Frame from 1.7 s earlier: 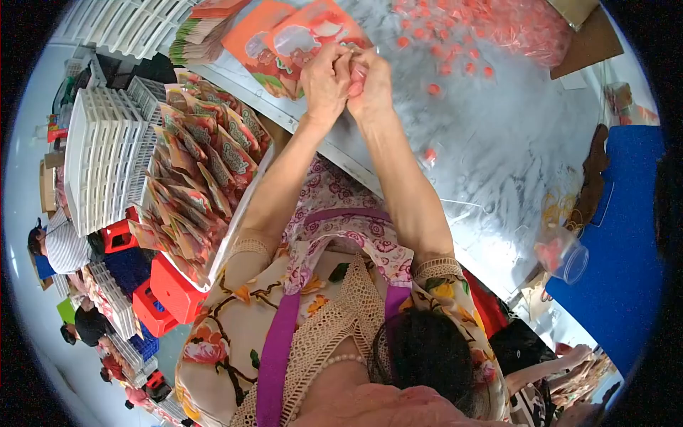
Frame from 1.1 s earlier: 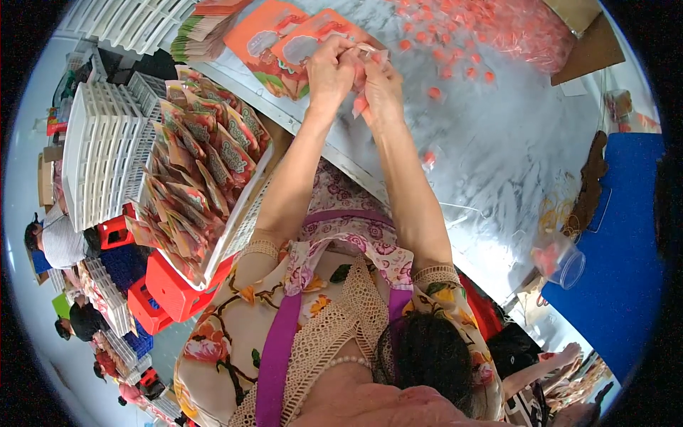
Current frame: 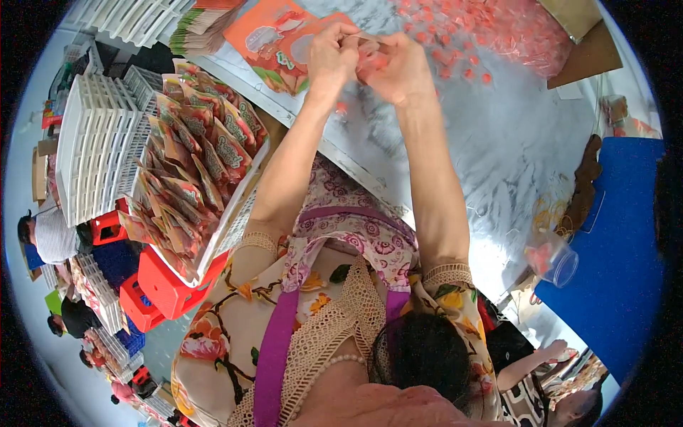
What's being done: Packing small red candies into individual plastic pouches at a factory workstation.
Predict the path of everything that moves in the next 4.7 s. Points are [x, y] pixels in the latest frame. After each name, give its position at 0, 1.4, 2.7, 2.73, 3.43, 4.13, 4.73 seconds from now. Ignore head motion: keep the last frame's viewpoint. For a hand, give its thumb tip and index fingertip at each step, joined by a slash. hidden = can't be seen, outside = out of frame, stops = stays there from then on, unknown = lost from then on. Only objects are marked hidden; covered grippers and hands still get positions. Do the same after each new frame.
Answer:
orange Peeled Fudge pouch: [339, 45] [330, 43] [339, 41] [342, 40] [364, 72] [373, 70] [351, 60]
handful of wrapped red candies: [372, 62] [335, 45] hidden hidden hidden hidden hidden
left hand: [350, 35]/[354, 34] [320, 20]/[325, 19] [326, 16]/[327, 11] [326, 14]/[328, 8] [323, 36]/[320, 18] [318, 38]/[334, 34] [310, 41]/[312, 46]
right hand: [371, 45]/[363, 37] [420, 110]/[424, 90] [351, 60]/outside [349, 53]/outside [402, 75]/[409, 60] [429, 53]/[435, 59] [398, 43]/[403, 43]

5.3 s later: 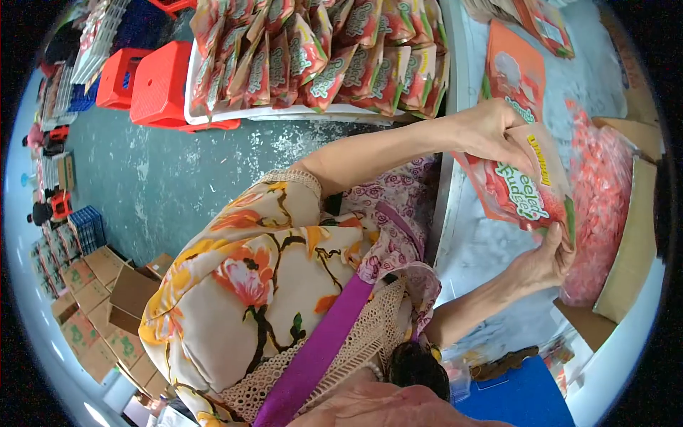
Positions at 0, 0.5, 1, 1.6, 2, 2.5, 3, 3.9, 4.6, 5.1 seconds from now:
orange Peeled Fudge pouch: [518, 184] [508, 204] [504, 187] [479, 68] outside [368, 6] hidden hidden hidden hidden
handful of wrapped red candies: hidden hidden hidden hidden hidden hidden [554, 238] [510, 264] [506, 265] [505, 266]
left hand: [526, 179]/[533, 165] [521, 198]/[520, 190] [516, 184]/[525, 175] [486, 30]/[489, 28] outside outside [478, 76]/[502, 87] [506, 238]/[521, 238] [522, 232]/[520, 227] [497, 244]/[515, 254]
right hand: [557, 223]/[557, 229] [528, 221]/[541, 222] [528, 200]/[544, 211] [523, 95]/[533, 95] outside outside [565, 235]/[569, 233] [520, 293]/[529, 286] [507, 285]/[517, 276] [505, 299]/[513, 292]

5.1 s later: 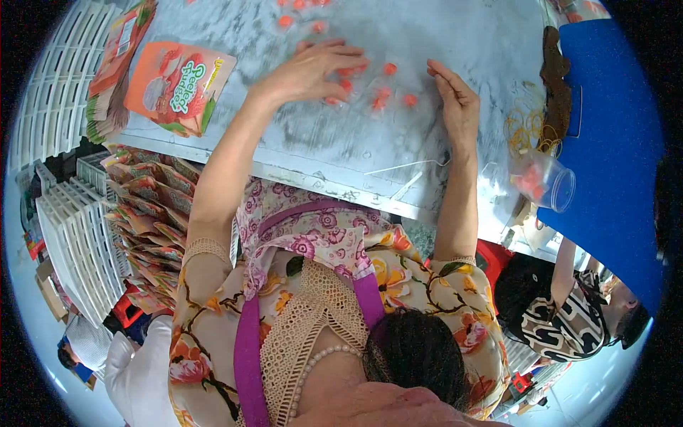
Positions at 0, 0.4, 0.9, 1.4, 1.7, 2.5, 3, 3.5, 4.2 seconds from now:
handful of wrapped red candies: [368, 88] [362, 92] [362, 107] [374, 115] stops
left hand: [344, 92]/[366, 62] [321, 103]/[332, 63] [343, 124]/[361, 82] [291, 21]/outside [287, 29]/[288, 11] [293, 49]/[293, 17] [289, 69]/[287, 37] [272, 0]/outside [266, 13]/[268, 2]
right hand: [439, 78]/[432, 63] [418, 77]/[412, 57] [391, 109]/[384, 83] [368, 45]/[359, 22] [346, 17]/[334, 1] [341, 17]/[318, 6] [349, 37]/[324, 34] [326, 1]/outside [346, 23]/[320, 16]

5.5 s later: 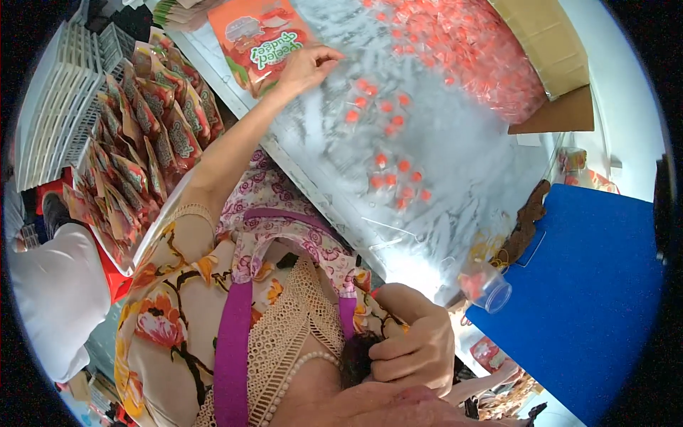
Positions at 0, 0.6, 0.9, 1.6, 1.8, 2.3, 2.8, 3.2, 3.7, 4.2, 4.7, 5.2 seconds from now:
orange Peeled Fudge pouch: [263, 38] [263, 38] [263, 38] [263, 38] [263, 38] [263, 38] [263, 38] [271, 37] [274, 36] [277, 35] [301, 34] [324, 34]
handful of wrapped red candies: [398, 179] [398, 179] [398, 179] [395, 174] [388, 163] [383, 135] [379, 141] [403, 134] [348, 109] [299, 97] [319, 89] [334, 103]
left hand: [334, 64]/[340, 58] [366, 79]/[374, 62] [395, 111]/[408, 94] [394, 133]/[406, 119] [401, 147]/[414, 138] [407, 104]/[409, 91] [324, 87]/[325, 62] [284, 82]/[294, 69] [285, 78]/[292, 66] [285, 68]/[289, 62] [299, 56]/[304, 49] [334, 70]/[340, 63]
right hand: [402, 406]/[395, 392] [380, 410]/[377, 398] [406, 411]/[394, 396] [378, 208]/[444, 181] [356, 179]/[423, 148] [363, 140]/[392, 114] [374, 140]/[382, 131] [391, 128]/[397, 122] [334, 112]/[341, 101] [297, 99]/[296, 90] [309, 89]/[310, 87] [336, 84]/[330, 88]

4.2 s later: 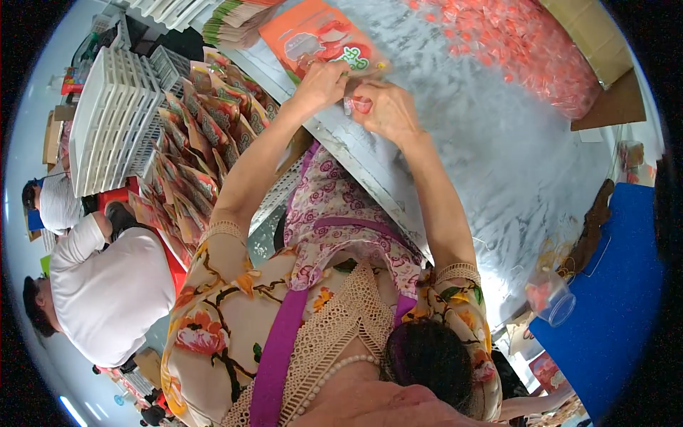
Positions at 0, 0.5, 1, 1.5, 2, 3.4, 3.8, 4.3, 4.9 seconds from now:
orange Peeled Fudge pouch: [329, 45] [353, 42] [376, 40] [392, 43] [368, 60] [438, 63] [439, 40] [445, 73] [429, 96]
handful of wrapped red candies: [362, 105] [380, 95] [397, 108] [432, 113] [432, 89] [455, 66] hidden hidden hidden
left hand: [343, 76]/[346, 71] [354, 64]/[359, 57] [391, 75]/[396, 68] [421, 103]/[431, 88] [423, 93]/[431, 66] [440, 50]/[449, 37] [428, 23]/[438, 6] [426, 57]/[430, 25] [403, 50]/[402, 37]
right hand: [359, 107]/[357, 97] [370, 96]/[371, 93] [396, 89]/[391, 93] [423, 99]/[416, 91] [439, 83]/[428, 63] [472, 64]/[465, 56] [386, 132]/[396, 110] [489, 60]/[498, 33] [468, 110]/[464, 104]

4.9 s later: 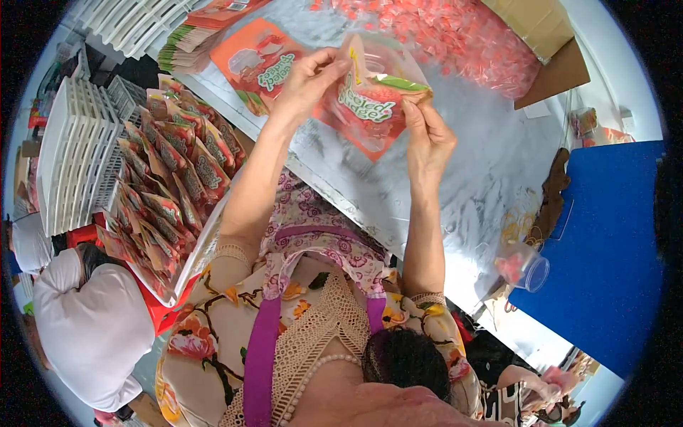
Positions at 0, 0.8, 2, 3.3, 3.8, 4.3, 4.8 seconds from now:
orange Peeled Fudge pouch: [368, 96] [347, 123] [295, 139] hidden hidden hidden hidden
handful of wrapped red candies: hidden hidden hidden hidden hidden [417, 108] [417, 144]
left hand: [342, 58]/[341, 46] [349, 104]/[350, 93] [235, 145]/[242, 133] [271, 113]/[269, 84] [285, 107]/[278, 80] [292, 108]/[287, 81] [352, 114]/[375, 101]
right hand: [407, 104]/[402, 99] [387, 106]/[394, 100] [332, 132]/[335, 125] [468, 58]/[470, 52] [436, 36]/[454, 24] [423, 91]/[427, 82] [462, 151]/[457, 137]

